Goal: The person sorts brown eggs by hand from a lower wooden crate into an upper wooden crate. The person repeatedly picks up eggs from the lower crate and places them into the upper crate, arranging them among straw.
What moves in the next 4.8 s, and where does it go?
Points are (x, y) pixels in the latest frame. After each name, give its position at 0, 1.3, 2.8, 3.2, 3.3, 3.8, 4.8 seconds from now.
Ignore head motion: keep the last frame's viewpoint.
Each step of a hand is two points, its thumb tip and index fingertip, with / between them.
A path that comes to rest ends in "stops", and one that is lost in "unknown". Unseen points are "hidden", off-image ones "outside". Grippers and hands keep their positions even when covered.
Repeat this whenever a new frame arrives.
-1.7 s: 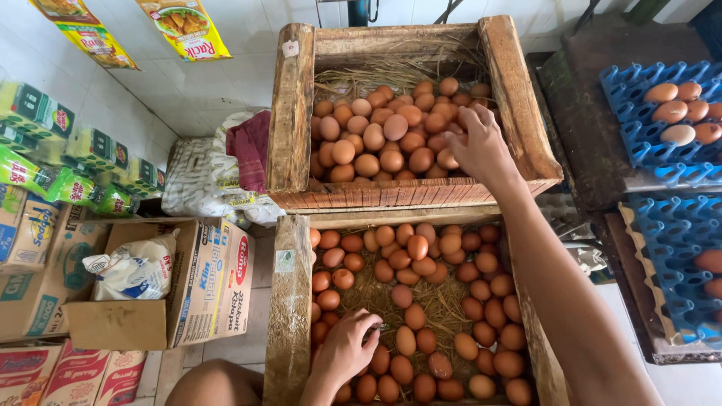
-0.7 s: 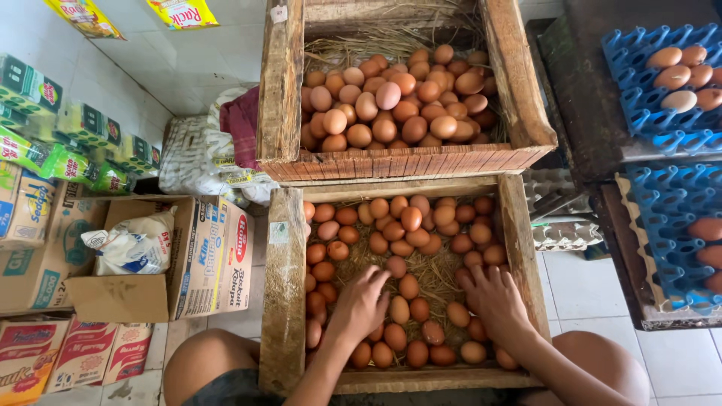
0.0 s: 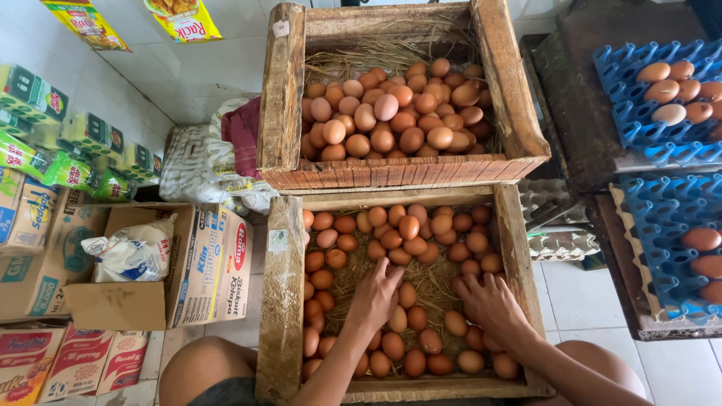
pale pinkish egg: (393, 272) (344, 87) hidden hidden (356, 70) stops
brown egg: (461, 286) (435, 260) hidden (431, 268) (432, 269) (452, 233) (414, 72)
left hand: (390, 287)/(401, 270) (350, 101)/(347, 82) (369, 57)/(365, 67) (399, 87)/(399, 89) (402, 135)/(403, 130) (366, 290)/(372, 282) (365, 286)/(369, 280)
right hand: (474, 300)/(461, 283) (437, 265)/(435, 251) unknown

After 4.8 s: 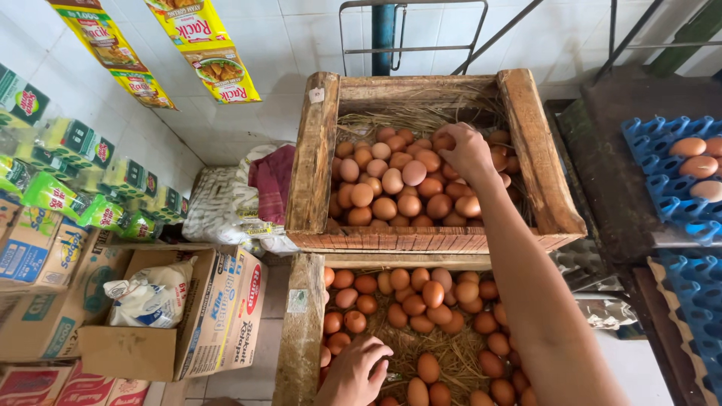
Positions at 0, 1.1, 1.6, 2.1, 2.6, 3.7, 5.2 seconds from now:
brown egg: (397, 315) (397, 315) (397, 315) (397, 315) (397, 316) (382, 230) (345, 151)
left hand: (386, 361)/(391, 354) (381, 362)/(386, 355) (385, 365)/(385, 351) (381, 363)/(384, 351) (394, 344)/(405, 330) (390, 242)/(396, 239) (340, 172)/(347, 166)
right hand: (441, 152)/(437, 139) (444, 141)/(444, 132) (473, 254)/(467, 246) (501, 335)/(490, 305) (502, 332)/(492, 306) (497, 337)/(488, 312) (496, 326)/(486, 309)

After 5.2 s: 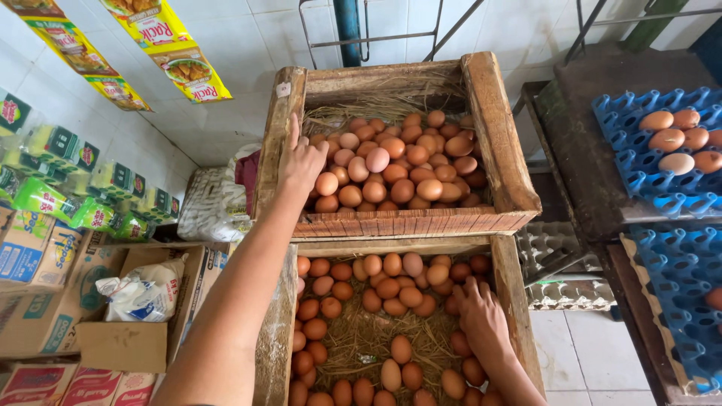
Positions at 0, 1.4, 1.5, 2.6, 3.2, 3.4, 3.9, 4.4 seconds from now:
light brown egg: hidden (459, 266) (461, 234) (448, 151) stops
brown egg: hidden hidden hidden (470, 317) (470, 317) (474, 317) (481, 317) (486, 317)
left hand: (309, 163)/(316, 157) (347, 331)/(354, 324) (349, 331)/(356, 324) (347, 331)/(351, 327) (347, 334)/(351, 329) (354, 341)/(358, 335) (386, 355)/(392, 333) (396, 360)/(414, 342)
right hand: (469, 307)/(459, 291) (452, 276)/(453, 252) (452, 246)/(455, 222) (440, 161)/(446, 139) (440, 252)/(437, 237) (449, 311)/(444, 303) (481, 330)/(478, 309) (478, 324)/(473, 305)

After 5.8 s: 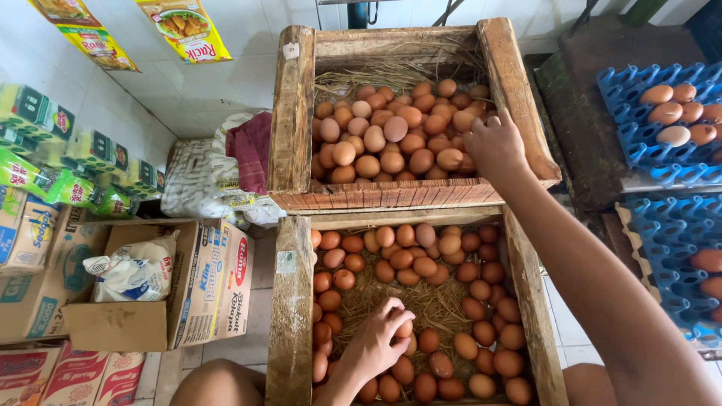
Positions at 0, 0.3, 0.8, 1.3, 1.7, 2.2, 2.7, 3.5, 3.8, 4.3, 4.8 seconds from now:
brown egg: (403, 327) (403, 328) (403, 330) (403, 330) (401, 327) (406, 292) (486, 148) (491, 157) (493, 161) stops
brown egg: (486, 361) (486, 361) (486, 361) (486, 361) (486, 361) hidden hidden hidden hidden hidden (474, 353)
left hand: (406, 339)/(412, 320) (405, 340)/(412, 322) (405, 342)/(413, 324) (403, 341)/(412, 326) (405, 341)/(413, 321) (416, 304)/(418, 280) (484, 158)/(487, 147) (490, 164)/(488, 152) (489, 159)/(487, 151) (420, 298)/(423, 289) (351, 336)/(353, 338)
right hand: (475, 145)/(473, 145) (483, 151)/(483, 157) (478, 157)/(488, 163) (479, 151)/(486, 160) (483, 150)/(478, 149) (448, 305)/(443, 295) (451, 306)/(444, 297) (456, 301)/(450, 290) (453, 307)/(449, 292) (461, 343)/(451, 330) (458, 349)/(443, 330)

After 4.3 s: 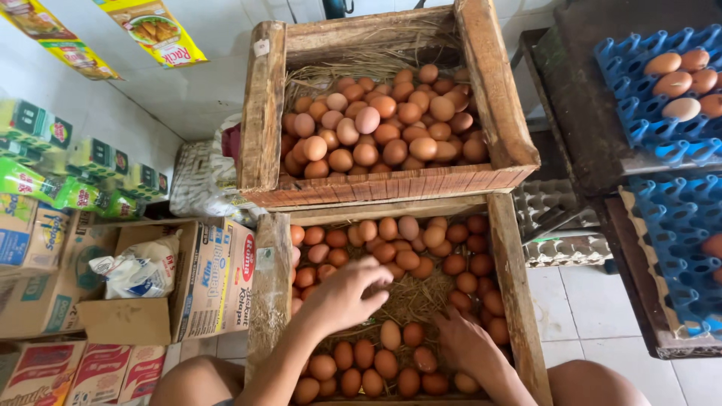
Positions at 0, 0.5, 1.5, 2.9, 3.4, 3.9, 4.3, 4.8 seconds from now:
brown egg: hidden (455, 347) (452, 179) (464, 104) (470, 121) (470, 121) (470, 121) hidden
reddish brown egg: hidden hidden (314, 295) (314, 295) (315, 294) (359, 295) (407, 165) (460, 124)
left hand: (385, 293)/(389, 284) (333, 331)/(335, 332) (324, 322)/(326, 323) (327, 321)/(330, 317) (333, 317)/(331, 316) (363, 309)/(362, 287) (404, 175)/(401, 174) (452, 135)/(458, 126)
right hand: (446, 337)/(436, 324) (445, 343)/(429, 324) (447, 195)/(439, 169) (465, 113)/(459, 90) (437, 197)/(425, 186) (404, 305)/(398, 293) (413, 304)/(404, 290) (414, 302)/(405, 288)

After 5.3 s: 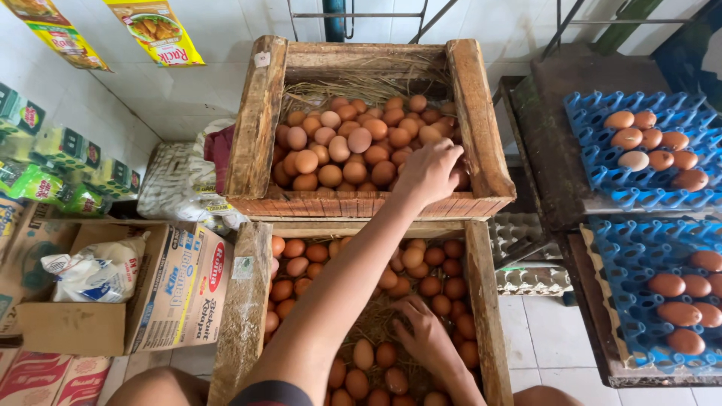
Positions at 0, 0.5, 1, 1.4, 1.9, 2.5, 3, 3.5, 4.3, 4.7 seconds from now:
brown egg: (347, 285) (347, 285) (347, 285) (347, 285) (341, 292) (338, 310) (300, 182) (299, 154) (298, 122) (297, 121)
brown egg: (399, 286) (399, 286) (399, 286) (401, 297) (405, 303) (420, 304) (412, 306) stops
left hand: (454, 172)/(454, 160) (363, 269)/(365, 254) (326, 312)/(331, 294) (343, 311)/(353, 285) (340, 310)/(348, 296) (346, 317)/(343, 296) (305, 193)/(304, 180) (292, 135)/(293, 137) (285, 146)/(302, 137) (289, 148)/(301, 144)
right hand: (396, 323)/(390, 308) (408, 308)/(408, 297) (401, 306)/(405, 280) (395, 311)/(406, 286) (396, 314)/(407, 289) (408, 309)/(417, 290) (401, 313)/(409, 292) stops

